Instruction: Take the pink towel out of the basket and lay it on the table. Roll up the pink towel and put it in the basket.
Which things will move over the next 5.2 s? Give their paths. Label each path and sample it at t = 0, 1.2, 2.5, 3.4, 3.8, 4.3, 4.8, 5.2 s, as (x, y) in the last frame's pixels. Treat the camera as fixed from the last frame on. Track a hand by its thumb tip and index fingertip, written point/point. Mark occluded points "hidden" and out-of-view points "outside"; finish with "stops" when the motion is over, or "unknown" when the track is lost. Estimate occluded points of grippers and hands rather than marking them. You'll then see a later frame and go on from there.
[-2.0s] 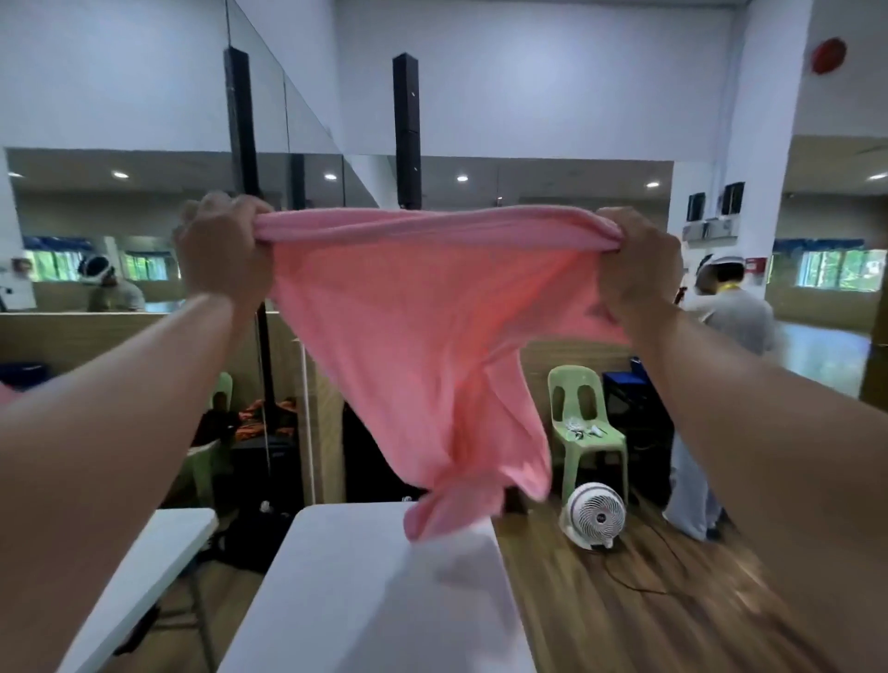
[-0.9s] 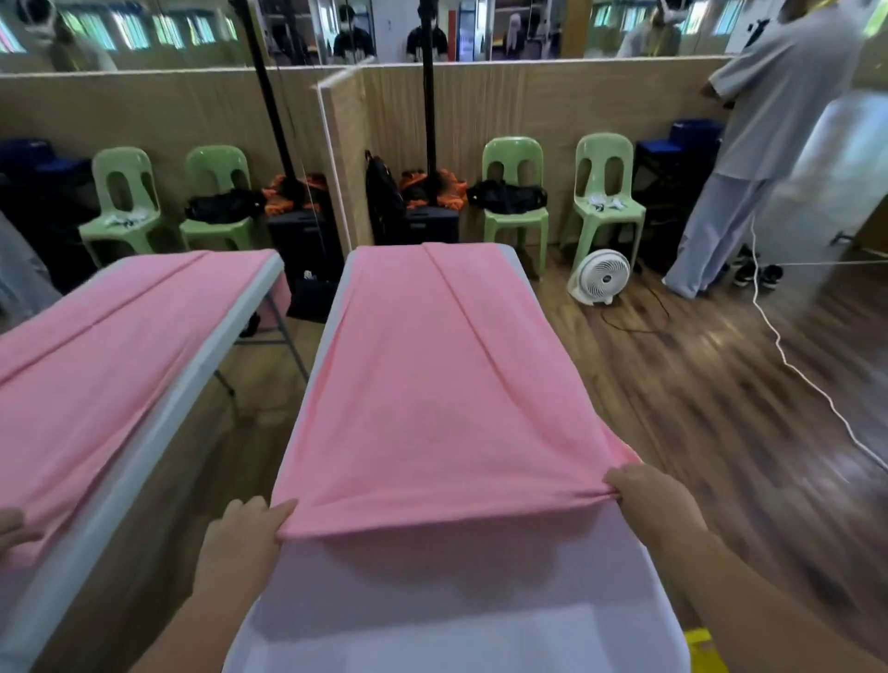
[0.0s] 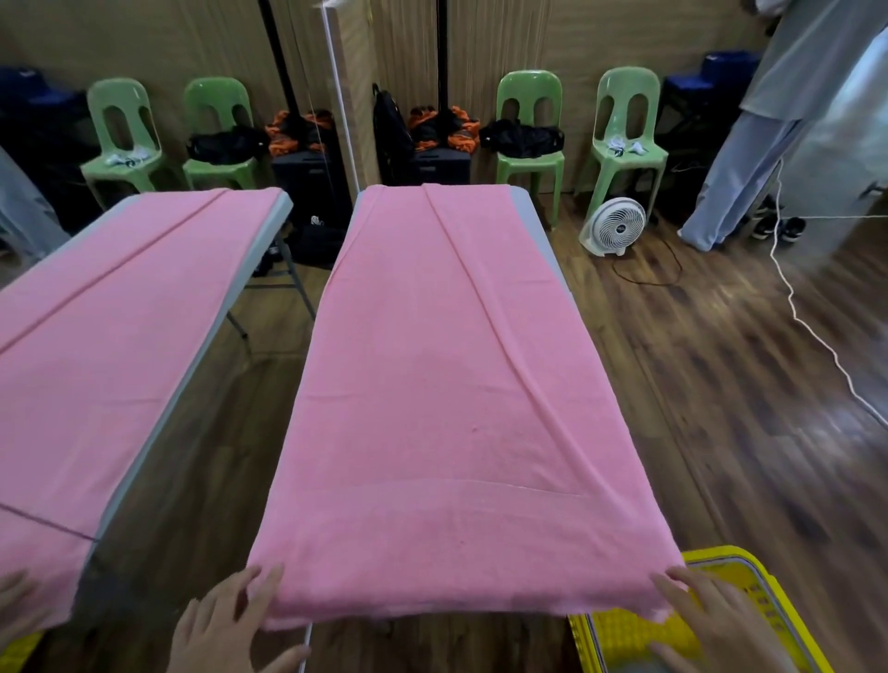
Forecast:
pink towel: (451, 389) (450, 328) (453, 367) (446, 382) (450, 381) (450, 366) (449, 357) (447, 357)
left hand: (295, 651)/(278, 583) (405, 363)/(396, 338) (352, 477)/(337, 442) (282, 642)/(284, 561) (251, 622)/(266, 573) (247, 533)/(258, 533) (289, 548)/(298, 525) (269, 535)/(281, 536)
right hand: (644, 625)/(651, 589) (495, 352)/(506, 325) (588, 475)/(593, 439) (651, 619)/(663, 575) (664, 602)/(667, 561) (683, 506)/(678, 516) (623, 525)/(616, 516) (641, 530)/(642, 539)

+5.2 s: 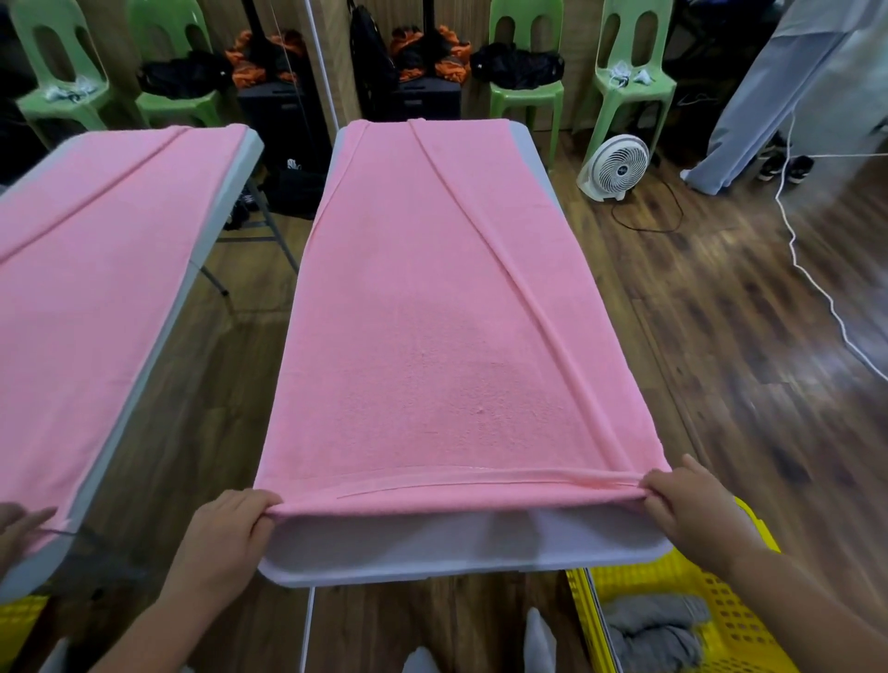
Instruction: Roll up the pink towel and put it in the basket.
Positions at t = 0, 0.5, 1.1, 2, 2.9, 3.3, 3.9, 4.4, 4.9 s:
pink towel: (447, 319) (454, 313) (449, 326) (451, 334) (447, 331) (448, 340) (450, 339) (444, 341) (447, 331)
left hand: (261, 515)/(275, 514) (305, 517)/(313, 478) (272, 514)/(284, 516) (273, 498)/(281, 498) (301, 509)/(305, 477) (296, 488)/(296, 501) (307, 497)/(318, 489) (308, 473)/(310, 468) (382, 371)/(379, 348)
right hand: (655, 498)/(655, 506) (623, 510)/(601, 480) (651, 493)/(638, 483) (614, 471)/(613, 477) (614, 494)/(607, 469) (618, 480)/(616, 487) (602, 498)/(601, 484) (589, 463)/(600, 454) (537, 339)/(533, 322)

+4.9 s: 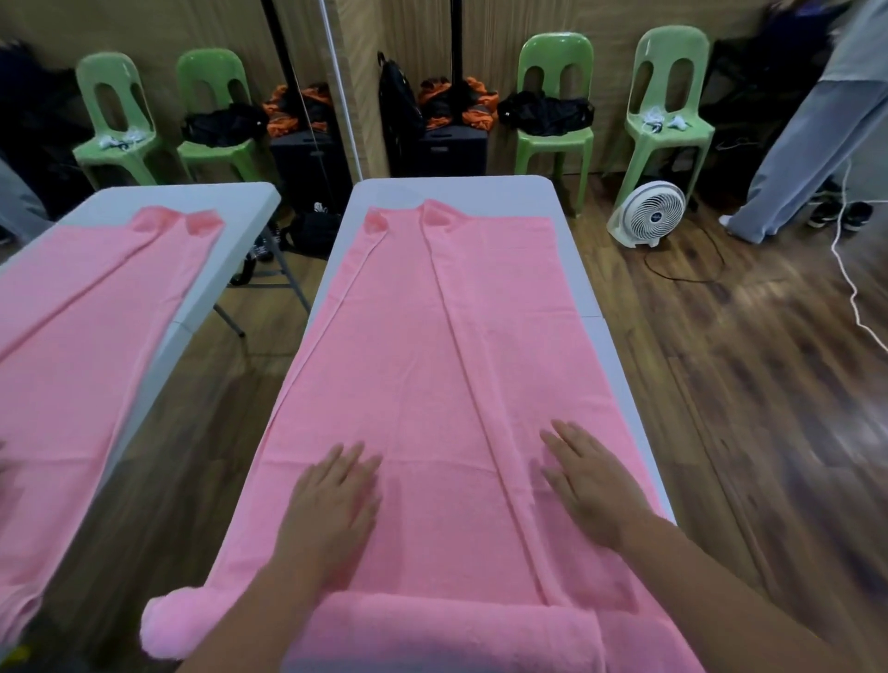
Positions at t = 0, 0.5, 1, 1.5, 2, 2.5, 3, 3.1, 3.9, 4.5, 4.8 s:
pink towel: (444, 437) (451, 408) (450, 370) (454, 354) (451, 370) (448, 414) (450, 455) (449, 457) (445, 433) (448, 437) (453, 428)
left hand: (364, 483)/(366, 450) (330, 449)/(309, 409) (413, 343)/(403, 312) (374, 324)/(356, 299) (401, 386)/(395, 355) (338, 420)/(326, 384) outside/(280, 669) (261, 670)/(281, 646) (270, 567)/(280, 550) (277, 570)/(292, 547) (286, 592)/(296, 553)
right hand: (552, 460)/(549, 427) (584, 452)/(603, 414) (477, 337)/(493, 309) (531, 322)/(552, 301) (476, 396)/(487, 361) (581, 422)/(594, 392) outside/(615, 660) (641, 664)/(623, 643) (602, 555)/(599, 551) (598, 576)/(586, 560) (594, 617)/(586, 561)

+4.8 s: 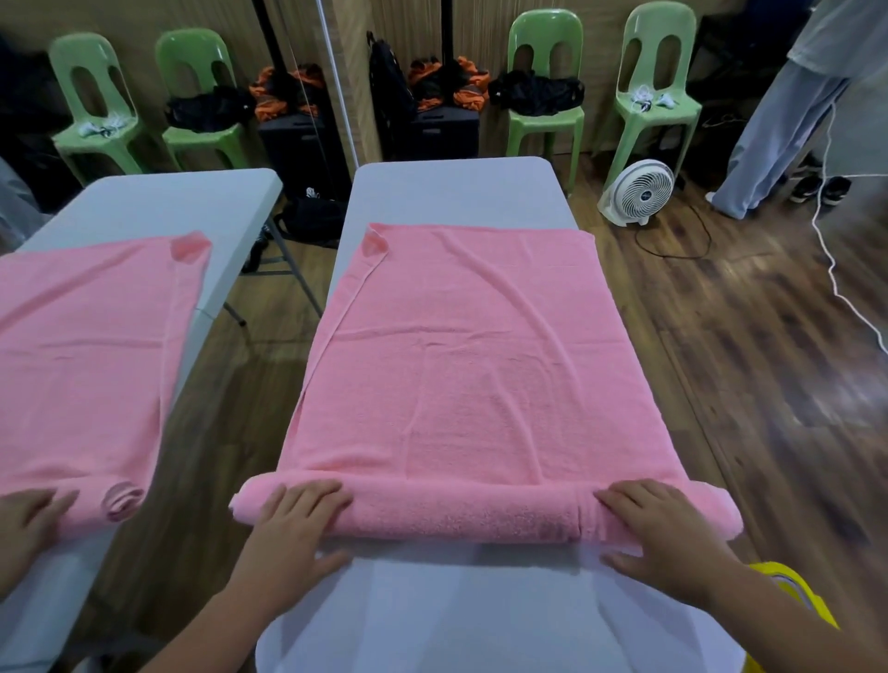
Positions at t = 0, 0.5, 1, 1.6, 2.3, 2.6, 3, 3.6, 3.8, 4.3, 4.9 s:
pink towel: (479, 395) (479, 410) (481, 428) (480, 428) (472, 398) (465, 398) (469, 427) (473, 423) (475, 429) (475, 428) (476, 441)
left hand: (339, 546)/(342, 512) (339, 501)/(342, 495) (332, 548)/(337, 533) (376, 462)/(377, 442) (373, 337)/(366, 320) (321, 329)/(313, 315) (370, 545)/(388, 511) (352, 560)/(370, 504) (350, 552)/(368, 509) (349, 550)/(367, 491) (353, 488)/(366, 464)
right hand: (614, 552)/(603, 507) (613, 491)/(607, 479) (617, 542)/(620, 531) (570, 453)/(571, 447) (558, 347)/(570, 325) (582, 343)/(598, 323) (604, 528)/(581, 479) (595, 540)/(585, 486) (614, 548)/(598, 499) (598, 538)/(589, 479) (596, 465)/(587, 453)

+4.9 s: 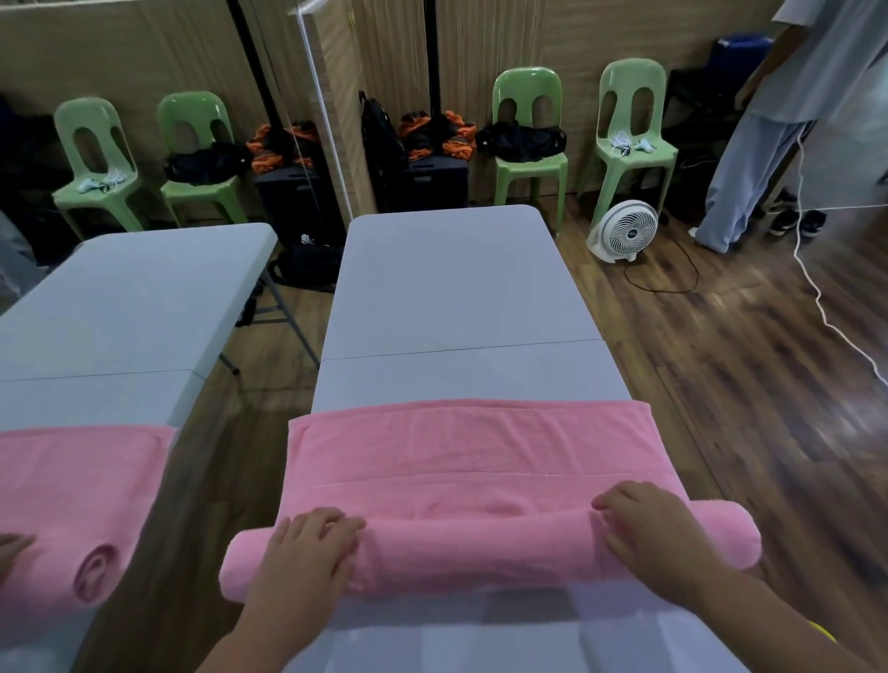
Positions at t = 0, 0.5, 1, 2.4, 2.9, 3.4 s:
pink towel: (479, 511) (481, 523) (476, 498) (494, 509) (513, 476) outside
left hand: (349, 571)/(363, 540) (351, 558)/(367, 529) (355, 553)/(369, 517) (464, 553)/(460, 452) (479, 499)/(466, 425) outside
right hand: (607, 535)/(596, 519) (608, 547)/(590, 521) (605, 547)/(573, 507) (551, 541)/(497, 472) (594, 506)/(554, 434) outside

